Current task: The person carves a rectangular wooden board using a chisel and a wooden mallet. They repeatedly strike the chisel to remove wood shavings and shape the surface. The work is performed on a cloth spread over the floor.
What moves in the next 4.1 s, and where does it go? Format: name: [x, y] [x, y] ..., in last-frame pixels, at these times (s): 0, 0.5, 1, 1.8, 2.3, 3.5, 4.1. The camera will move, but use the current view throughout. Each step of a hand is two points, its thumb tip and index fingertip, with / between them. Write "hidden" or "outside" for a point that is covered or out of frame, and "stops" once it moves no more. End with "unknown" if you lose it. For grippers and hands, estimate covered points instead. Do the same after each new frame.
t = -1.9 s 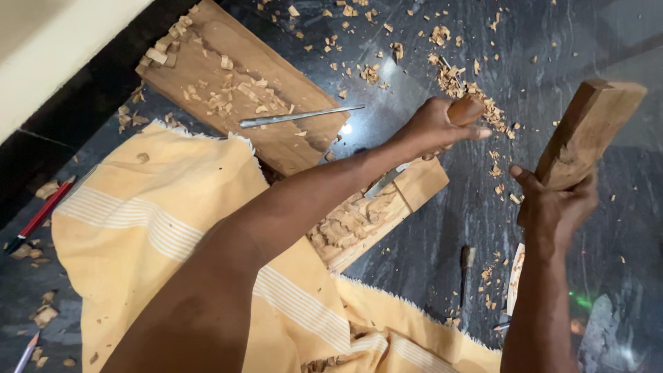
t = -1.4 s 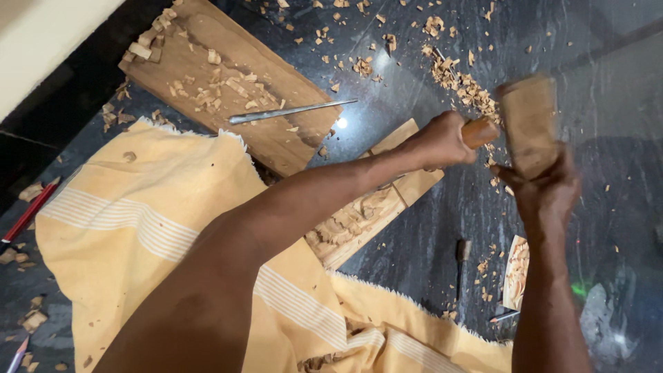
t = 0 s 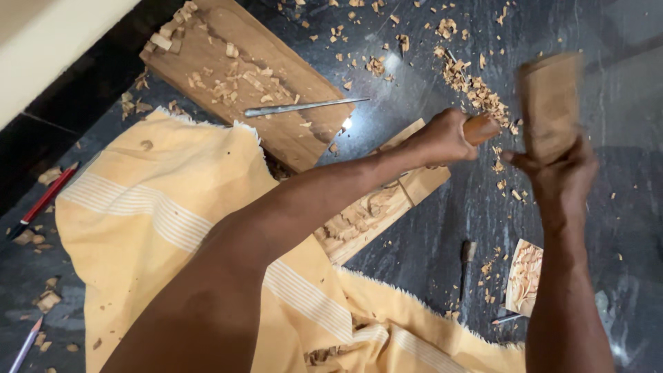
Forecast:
wooden-handled chisel: [470, 133] [471, 124] [465, 120] [447, 94] [471, 113] [459, 118] [444, 113]
wooden block mallet: [550, 114] [536, 97] [523, 97] [600, 109] [536, 98] [531, 93] [499, 83]
left hand: [474, 153]/[471, 137] [469, 146]/[465, 138] [469, 140]/[468, 125] [479, 109]/[460, 103] [471, 135]/[469, 120] [467, 135]/[468, 115] [454, 127]/[455, 103]
right hand: [508, 149]/[546, 125] [510, 141]/[541, 109] [564, 105]/[550, 92] [528, 146]/[593, 120] [514, 140]/[553, 109] [578, 105]/[562, 98] [495, 118]/[539, 75]

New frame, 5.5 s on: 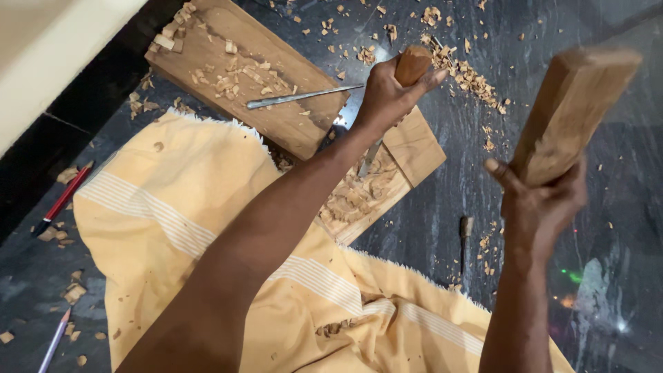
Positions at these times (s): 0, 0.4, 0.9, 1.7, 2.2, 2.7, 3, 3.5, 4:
wooden-handled chisel: [407, 73] [399, 70] [401, 71] [399, 56] [393, 108] [375, 151] [374, 152] [374, 152] [407, 186]
wooden block mallet: [564, 124] [629, 83] [584, 27] [532, 83] [438, 252] [436, 250] [437, 249] [435, 248] [546, 237]
left hand: [442, 73]/[426, 78] [431, 73]/[416, 79] [417, 81]/[408, 82] [427, 68]/[418, 68] [429, 120]/[417, 110] [410, 169]/[410, 149] [403, 169]/[404, 153] [403, 168]/[402, 154] [425, 199]/[432, 190]
right hand: [490, 161]/[553, 136] [552, 106]/[613, 74] [507, 80]/[551, 27] [491, 133]/[544, 98] [422, 262]/[424, 261] [424, 257]/[422, 257] [424, 257]/[421, 257] [423, 257]/[421, 257] [488, 265]/[541, 259]

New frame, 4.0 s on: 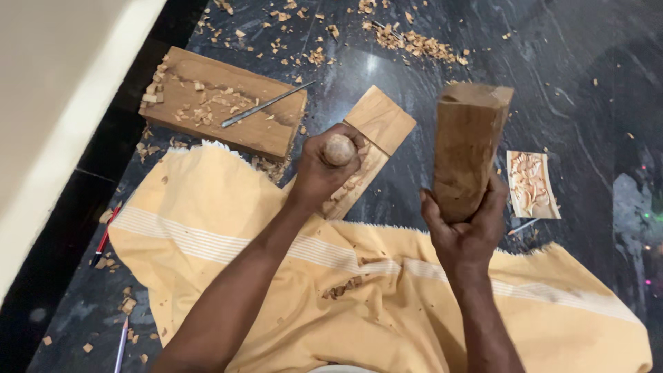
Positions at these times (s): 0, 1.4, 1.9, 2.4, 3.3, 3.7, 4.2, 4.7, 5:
wooden-handled chisel: [339, 151] [320, 137] [345, 156] [340, 143] [357, 169] [287, 82] [330, 62] [388, 61] [393, 62]
wooden block mallet: [466, 155] [446, 195] [403, 182] [444, 177] [402, 196] [442, 223] [421, 226] [419, 220] [421, 218]
left hand: [360, 158]/[359, 148] [354, 138]/[349, 129] [377, 165]/[377, 148] [368, 144]/[367, 136] [383, 182]/[387, 159] [328, 73]/[306, 64] [351, 53]/[347, 53] [408, 56]/[398, 40] [408, 62]/[404, 61]
right hand: [427, 197]/[468, 177] [427, 231]/[473, 198] [413, 213]/[448, 174] [429, 207]/[488, 175] [423, 227]/[454, 187] [422, 240]/[426, 237] [408, 239]/[413, 237] [406, 233]/[408, 233] [408, 232]/[411, 230]

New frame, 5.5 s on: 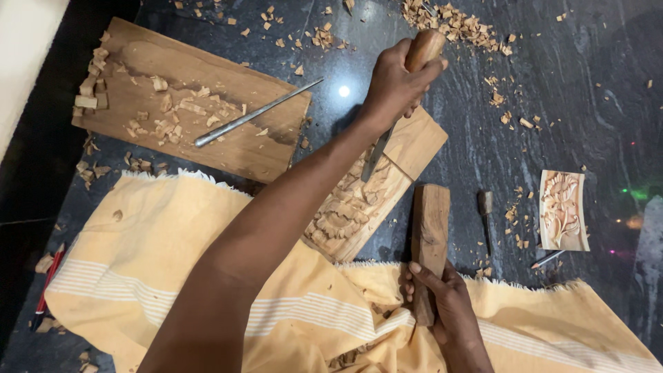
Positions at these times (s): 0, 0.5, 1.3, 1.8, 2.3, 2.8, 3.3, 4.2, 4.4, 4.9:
wooden-handled chisel: [420, 58] [423, 54] [419, 52] [454, 77] [465, 91] [475, 100] [474, 111] [458, 96] [454, 99] [440, 79]
wooden block mallet: [430, 247] [433, 248] [559, 209] [625, 105] [539, 93] [539, 112] [533, 127] [565, 87] [548, 93] [565, 57]
left hand: [443, 62]/[433, 58] [447, 61]/[434, 51] [439, 61]/[426, 55] [470, 93]/[469, 53] [475, 112]/[479, 80] [481, 122]/[483, 97] [478, 132]/[493, 92] [463, 119]/[467, 87] [460, 123]/[459, 97] [444, 101]/[451, 68]
right hand: [413, 267]/[415, 259] [417, 266]/[419, 262] [491, 232]/[522, 224] [563, 130]/[585, 124] [525, 141]/[573, 95] [517, 159]/[546, 142] [503, 172]/[535, 142] [506, 143]/[537, 116] [499, 146]/[522, 119] [514, 119]/[551, 78]

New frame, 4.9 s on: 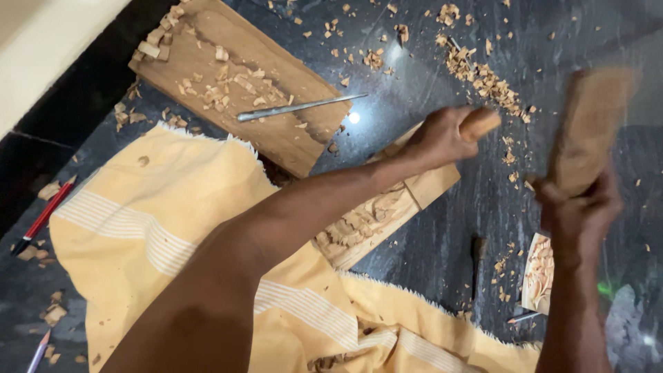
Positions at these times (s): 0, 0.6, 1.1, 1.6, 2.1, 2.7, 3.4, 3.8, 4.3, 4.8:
wooden-handled chisel: [472, 127] [458, 107] [454, 108] [443, 109] [428, 88] [430, 88] [424, 90] [415, 88] [402, 71] [406, 64]
wooden block mallet: [586, 135] [624, 143] [530, 107] [508, 92] [618, 68] [513, 52] [484, 53] [461, 59] [471, 56] [451, 269]
left hand: [472, 147]/[484, 120] [465, 124]/[453, 109] [460, 126]/[455, 107] [449, 124]/[443, 101] [438, 102]/[427, 83] [438, 102]/[427, 85] [431, 103]/[417, 88] [423, 100]/[409, 88] [423, 83]/[410, 81] [440, 72]/[424, 57]
right hand: [533, 176]/[570, 149] [569, 163]/[617, 145] [513, 153]/[554, 114] [503, 147]/[534, 99] [562, 111]/[577, 111] [514, 78]/[526, 47] [516, 62]/[509, 49] [490, 76]/[489, 41] [489, 112]/[513, 50] [432, 286]/[436, 283]

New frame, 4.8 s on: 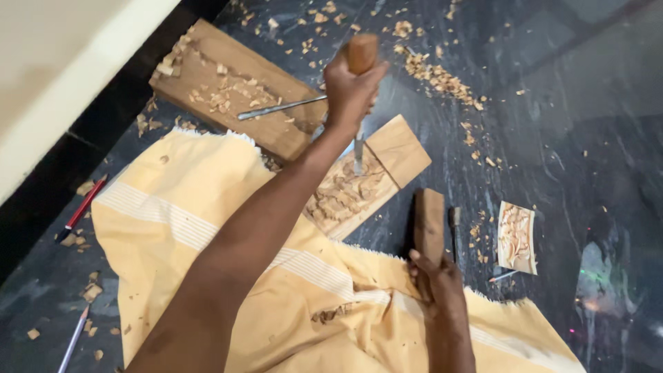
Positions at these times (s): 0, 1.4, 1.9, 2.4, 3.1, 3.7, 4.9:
wooden-handled chisel: [360, 62] [454, 118] [460, 137] [463, 139] [463, 153] [460, 145] [448, 130]
wooden block mallet: [428, 238] [425, 235] [430, 226] [505, 212] [552, 175] [504, 159] [495, 128]
left hand: [386, 65]/[373, 56] [478, 130]/[473, 129] [475, 160]/[471, 144] [479, 163]/[473, 150] [458, 171]/[474, 157] [453, 160]/[464, 147] [445, 147]/[444, 137]
right hand: [413, 255]/[418, 254] [408, 248]/[416, 243] [412, 240]/[418, 240] [458, 227]/[487, 223] [495, 201]/[534, 183] [480, 190]/[518, 163] [475, 167]/[506, 133]

